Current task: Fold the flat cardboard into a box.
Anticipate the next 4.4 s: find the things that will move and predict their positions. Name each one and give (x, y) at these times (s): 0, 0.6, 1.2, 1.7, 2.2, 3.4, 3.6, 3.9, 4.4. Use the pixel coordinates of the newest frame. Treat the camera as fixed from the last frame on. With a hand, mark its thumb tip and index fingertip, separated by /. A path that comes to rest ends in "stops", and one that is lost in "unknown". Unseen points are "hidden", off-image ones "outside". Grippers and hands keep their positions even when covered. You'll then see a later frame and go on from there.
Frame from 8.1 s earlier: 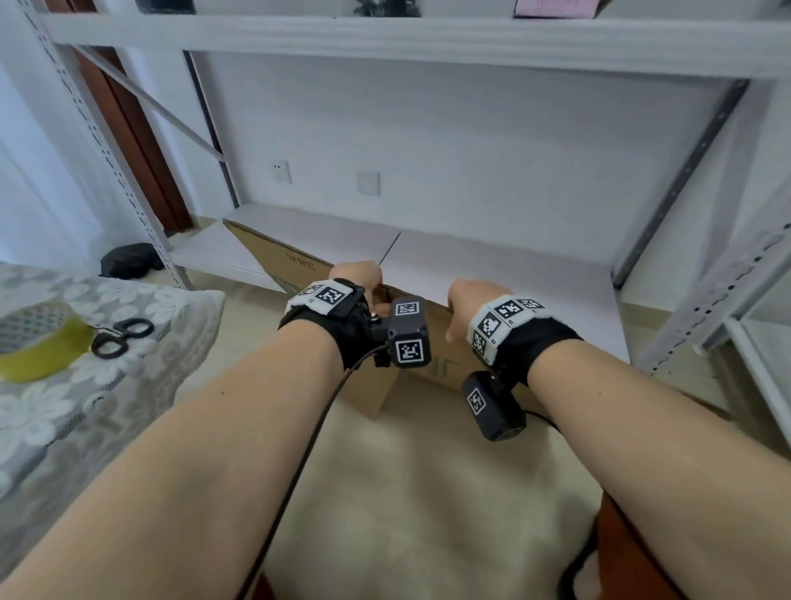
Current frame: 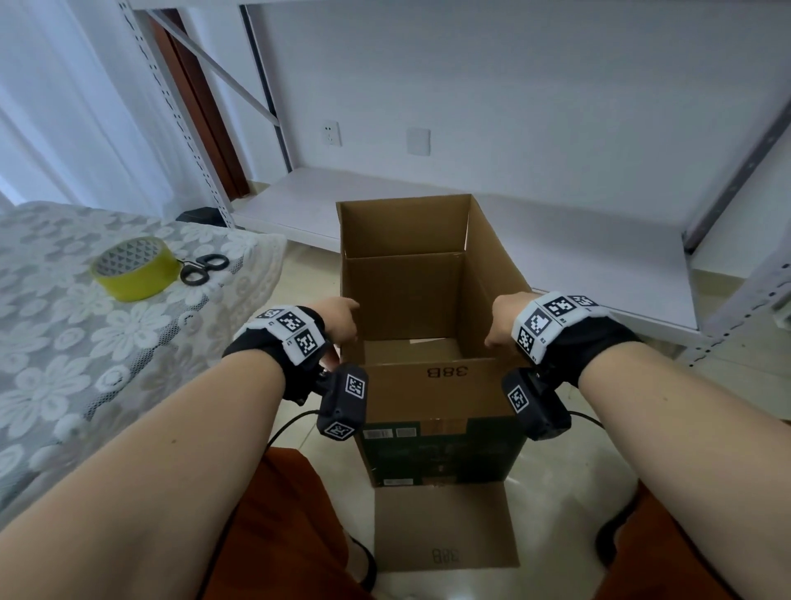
left hand: (350, 344)/(355, 303) (368, 338)/(393, 318) (344, 368)/(360, 361) (345, 371)/(356, 364) (361, 361)/(357, 344) (362, 339)/(382, 316) (356, 331)/(376, 299) (358, 337)/(369, 312) (372, 336)/(374, 324)
right hand: (492, 341)/(502, 332) (405, 366)/(426, 362) (457, 392)/(465, 369) (476, 374)/(483, 358) (427, 346)/(463, 336) (446, 348)/(431, 324) (438, 357)/(425, 331) (428, 390)/(411, 344) (424, 404)/(406, 360)

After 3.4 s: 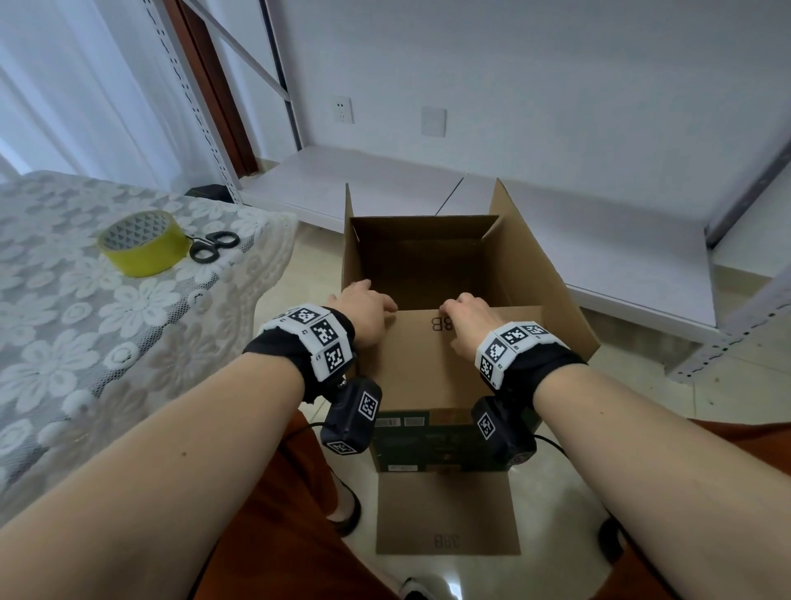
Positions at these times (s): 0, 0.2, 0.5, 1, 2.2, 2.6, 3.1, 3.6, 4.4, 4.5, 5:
brown cardboard box: (447, 340) (447, 337) (446, 338) (442, 338) (438, 325) (429, 324) (429, 326) (428, 325) (431, 322) stops
left hand: (375, 325)/(395, 301) (369, 316)/(389, 284) (371, 322)/(382, 297) (385, 322)/(387, 309) (397, 253)/(396, 248) (370, 227)/(376, 222) (363, 231)/(369, 231) (363, 234)/(371, 241) (377, 239)/(369, 254) (378, 244)/(375, 255) (390, 268)/(398, 250)
right hand: (460, 337)/(445, 312) (452, 346)/(438, 319) (440, 378)/(423, 332) (436, 393)/(417, 347) (439, 293)/(431, 282) (414, 250)/(410, 207) (412, 284)/(410, 261) (413, 315)/(416, 295) (402, 331)/(416, 292) (402, 334)/(416, 292) (410, 341)/(422, 300)

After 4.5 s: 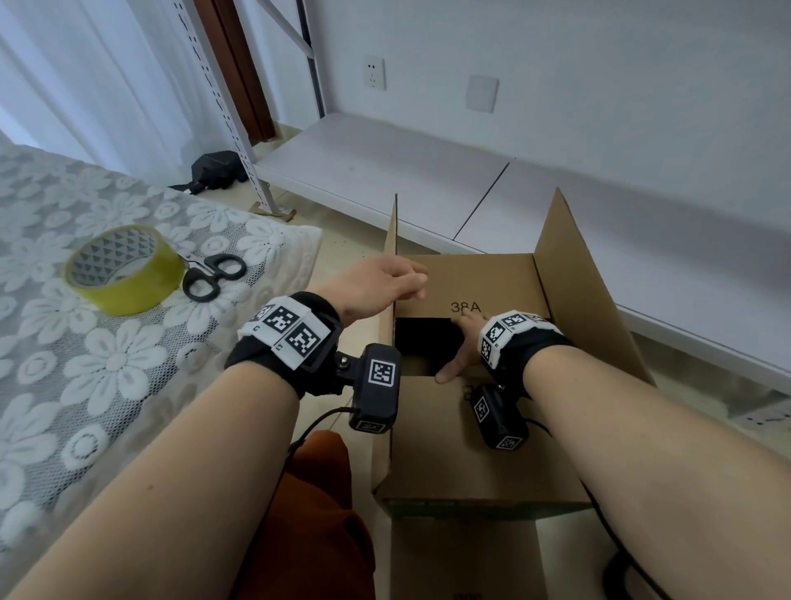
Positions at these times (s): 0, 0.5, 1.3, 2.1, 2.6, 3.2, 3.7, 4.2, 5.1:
brown cardboard box: (480, 377) (481, 373) (484, 387) (475, 386) (490, 391) (480, 389) (469, 378) (482, 382) (519, 397)
left hand: (423, 281)/(420, 300) (437, 314)/(450, 293) (450, 339)/(452, 320) (448, 380)/(448, 358) (445, 380)/(443, 352) (440, 378)/(440, 352) (427, 351)/(427, 344) (448, 348)/(407, 355) (500, 388)/(503, 405)
right hand: (440, 377)/(456, 319) (448, 386)/(462, 329) (455, 353)/(455, 368) (475, 392)/(479, 383) (539, 286)/(562, 255) (513, 354)/(515, 334) (488, 374)/(514, 332) (489, 369)/(546, 313) (538, 347)/(518, 316)

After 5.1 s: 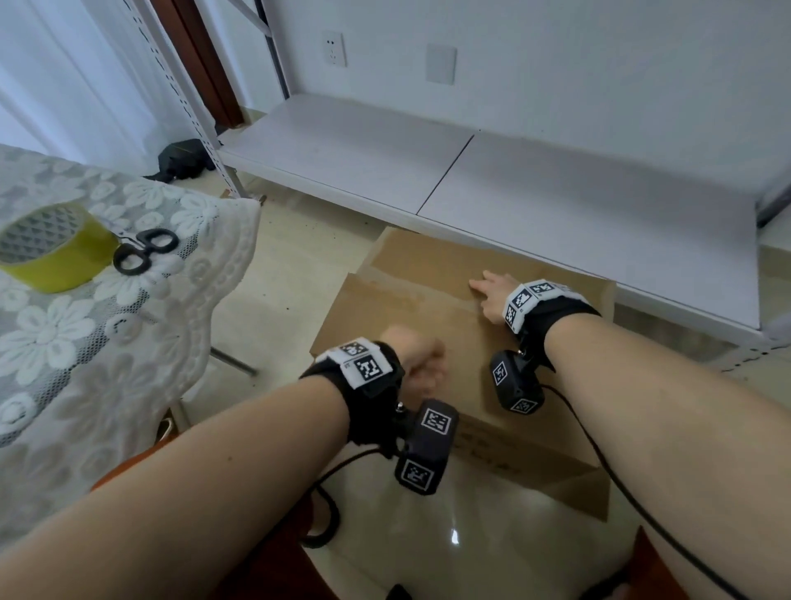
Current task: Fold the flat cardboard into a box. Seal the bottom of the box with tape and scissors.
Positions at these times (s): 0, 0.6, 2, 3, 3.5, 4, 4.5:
brown cardboard box: (470, 359) (497, 344) (477, 370) stops
yellow tape roll: (52, 247) (52, 247) (52, 247) (183, 184) (396, 297) (396, 301) (406, 308)
black-handled scissors: (138, 247) (138, 247) (138, 247) (260, 191) (474, 288) (472, 294) hidden
left hand: (442, 348)/(444, 363) (401, 324)/(376, 284) (195, 202)/(179, 193) (243, 205)/(243, 178) (395, 284)/(393, 275) (389, 262)/(390, 275) (412, 301)/(395, 300)
right hand: (487, 310)/(470, 282) (400, 320)/(409, 287) (253, 230)/(259, 234) (250, 210)/(232, 198) (467, 293)/(483, 284) (488, 295)/(493, 299) (414, 263)/(417, 283)

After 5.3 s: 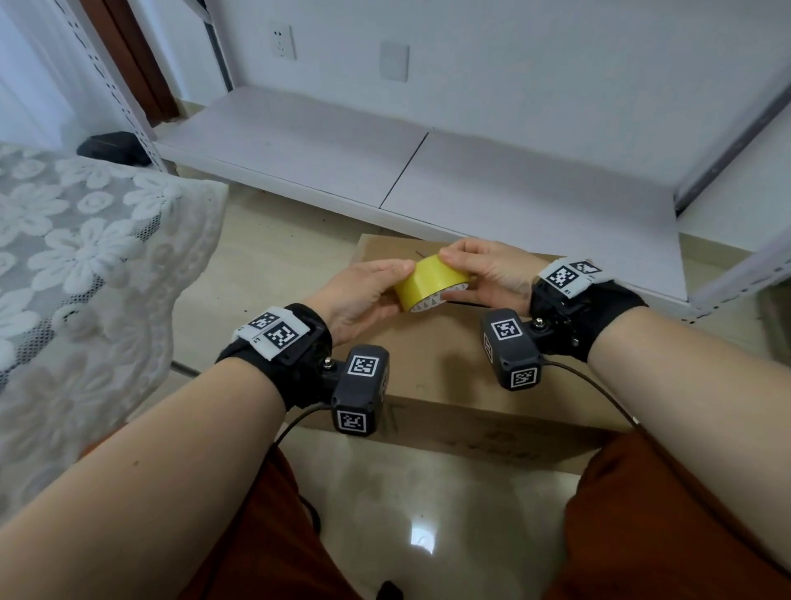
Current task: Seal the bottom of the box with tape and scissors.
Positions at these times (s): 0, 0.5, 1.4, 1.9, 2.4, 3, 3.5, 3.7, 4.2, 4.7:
yellow tape roll: (431, 283) (436, 278) (418, 262) (424, 270) (417, 272) (412, 270) (414, 268) (415, 270) (410, 266) (408, 264)
left hand: (411, 269)/(421, 273) (436, 302)/(421, 278) (435, 279)/(415, 274) (440, 321)/(410, 225) (432, 311)/(407, 237) (429, 302)/(394, 242) (433, 307)/(400, 240) (436, 307)/(398, 243) (433, 301)/(391, 242) (431, 299)/(387, 237)
right hand: (442, 255)/(447, 259) (422, 254)/(448, 265) (402, 248)/(409, 271) (397, 271)/(403, 276) (407, 287)/(405, 284) (414, 268)/(403, 267) (408, 290)/(402, 281) (413, 290)/(399, 277) (408, 292)/(403, 279) (409, 295)/(396, 281)

